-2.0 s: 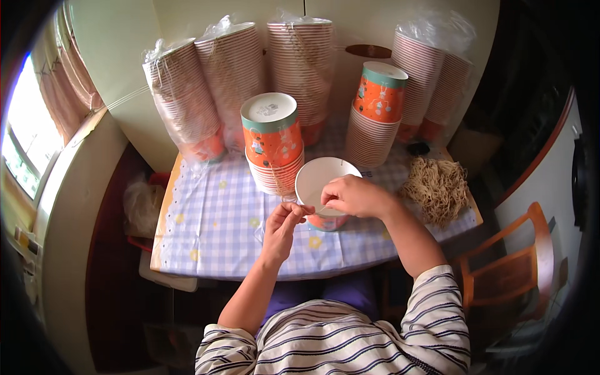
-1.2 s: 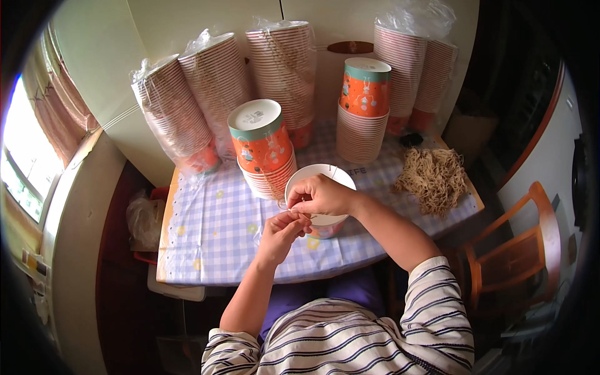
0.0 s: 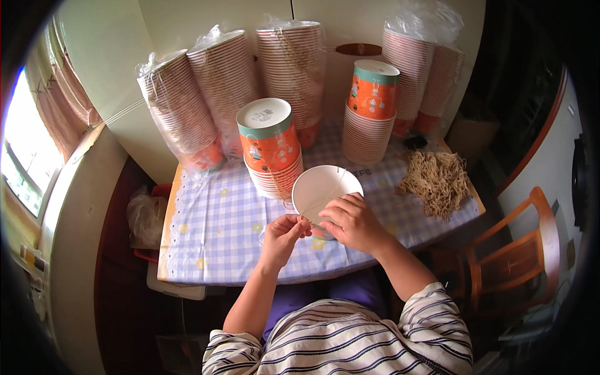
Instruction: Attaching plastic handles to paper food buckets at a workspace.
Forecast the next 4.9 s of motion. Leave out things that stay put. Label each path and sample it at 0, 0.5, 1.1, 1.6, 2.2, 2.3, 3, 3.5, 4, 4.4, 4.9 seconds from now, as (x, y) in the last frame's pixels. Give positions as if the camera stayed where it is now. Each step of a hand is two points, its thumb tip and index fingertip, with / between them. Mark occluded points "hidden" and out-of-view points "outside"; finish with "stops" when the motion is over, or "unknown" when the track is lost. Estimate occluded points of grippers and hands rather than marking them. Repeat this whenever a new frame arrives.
orange paper bucket with teal base: (327, 197) (327, 196) (322, 195) (312, 195) (315, 195) (318, 196) (317, 195) (308, 196) stops
thin beige handle cord: (315, 217) (316, 222) (327, 201) (308, 202) (316, 200) (320, 201) (319, 201) (308, 201) (304, 213) (306, 210) (308, 205)
left hand: (303, 221)/(305, 221) (310, 230)/(306, 227) (312, 234)/(310, 233) (307, 236)/(304, 234) (308, 240)/(306, 235) (309, 241)/(307, 235) (309, 239)/(306, 237) (303, 234)/(303, 231) (315, 229)/(312, 227) (312, 230)/(310, 227) (311, 234)/(310, 227)
right hand: (325, 225)/(325, 219) (323, 229)/(327, 229) (322, 237)/(321, 230) (317, 235)/(311, 231) (320, 231)/(313, 230) (319, 231)/(313, 230) (316, 230)/(310, 228) (320, 228)/(317, 228) (320, 229)/(316, 230) (323, 226)/(320, 225) (318, 227)/(313, 226)

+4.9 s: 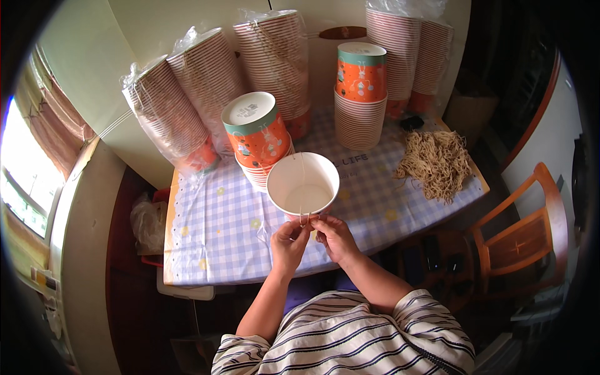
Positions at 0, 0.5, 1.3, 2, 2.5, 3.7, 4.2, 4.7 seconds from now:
thin beige handle cord: (303, 198) (303, 194) (303, 193) (301, 194) (292, 195) (289, 194) (294, 193) (295, 193)
left hand: (308, 227)/(307, 220) (306, 226)/(305, 223) (306, 229)/(305, 231) (299, 230)/(304, 234) (293, 229)/(290, 228) (312, 233)/(313, 227) (314, 235)/(317, 230) (316, 237)/(319, 232)

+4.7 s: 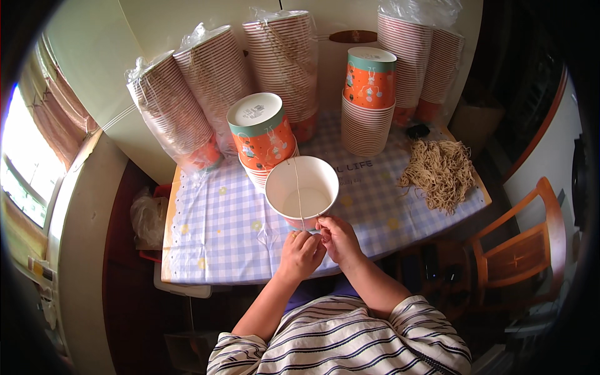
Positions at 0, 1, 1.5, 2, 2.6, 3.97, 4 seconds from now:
thin beige handle cord: (299, 197) (322, 193) (327, 220) (321, 217) (320, 217) (318, 224) (318, 224)
left hand: (318, 242)/(321, 238) (300, 231)/(305, 211) (303, 223)/(310, 216) (316, 220)/(316, 216) (315, 218)/(320, 207) (316, 226)/(319, 217) (314, 227)/(318, 219)
right hand: (322, 217)/(319, 221) (338, 175)/(333, 176) (341, 231)/(335, 219) (324, 222)/(320, 222) (320, 219)/(317, 222) (323, 223)/(321, 225) (324, 224)/(322, 224)

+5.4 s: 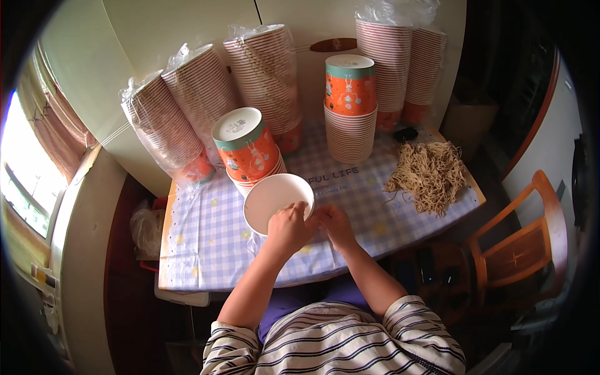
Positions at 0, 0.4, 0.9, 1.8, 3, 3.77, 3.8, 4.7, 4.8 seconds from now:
orange paper bucket with teal base: (278, 207) (278, 207) (277, 206) (283, 206) (237, 110) (243, 138) stops
thin beige handle cord: (313, 215) (316, 209) hidden hidden (186, 185) stops
left hand: (313, 216)/(305, 208) (315, 212)/(307, 207) (315, 203)/(309, 206) (277, 235)/(276, 229) (283, 229)/(280, 220) stops
right hand: (313, 215)/(312, 213) (314, 208)/(312, 207) (315, 211)/(314, 208) (319, 237)/(324, 225) (270, 85)/(269, 86) (253, 115)/(255, 115) (254, 116)/(256, 116) (256, 124)/(260, 123) (256, 124)/(260, 123)

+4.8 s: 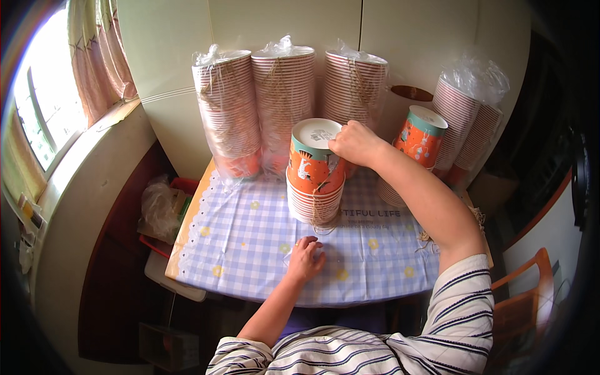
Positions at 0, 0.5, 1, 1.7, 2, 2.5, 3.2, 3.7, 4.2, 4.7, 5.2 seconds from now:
orange paper bucket with teal base: (421, 137) (421, 137) (421, 137) (421, 137) (421, 137) (419, 137) (440, 94) (382, 219) (367, 235) stops
thin beige handle cord: hidden hidden hidden hidden hidden hidden hidden hidden hidden (425, 233) (375, 286)
left hand: (322, 254)/(321, 244) (322, 253)/(321, 245) (322, 254)/(321, 245) (322, 253)/(321, 245) (322, 254)/(321, 246) (319, 253)/(318, 246) (320, 253)/(319, 247) (327, 234)/(330, 232) (334, 227)/(335, 223) (321, 227)/(318, 222) (350, 296)/(351, 293)
right hand: (338, 146)/(341, 146) (338, 148)/(341, 148) (338, 150)/(340, 150) (347, 148)/(346, 141) (384, 179)/(388, 172) (427, 134)/(432, 124) (456, 95)/(463, 91) (408, 248)/(408, 245) (425, 241)/(424, 241) (421, 245)/(419, 244) (376, 290)/(377, 287)

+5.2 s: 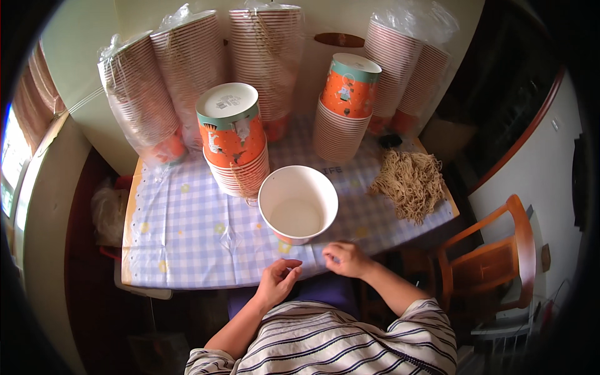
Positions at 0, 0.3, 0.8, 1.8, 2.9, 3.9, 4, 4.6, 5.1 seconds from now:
thin beige handle cord: (325, 253) (304, 269) (296, 269) (286, 276) (298, 239) (333, 187) stops
left hand: (299, 269)/(301, 265) (303, 270)/(305, 269) (288, 265)/(296, 271) (283, 276)/(285, 278) (292, 245)/(293, 240) (258, 189)/(265, 191) (257, 188)/(263, 191) (259, 187)/(266, 189) (262, 193)/(267, 192)
right hand: (327, 258)/(327, 254) (309, 272)/(308, 267) (303, 270)/(302, 266) (292, 276)/(291, 272) (306, 239)/(308, 235) (276, 189)/(279, 190) (277, 188)/(279, 190) (276, 188)/(278, 190) (272, 189)/(273, 190)

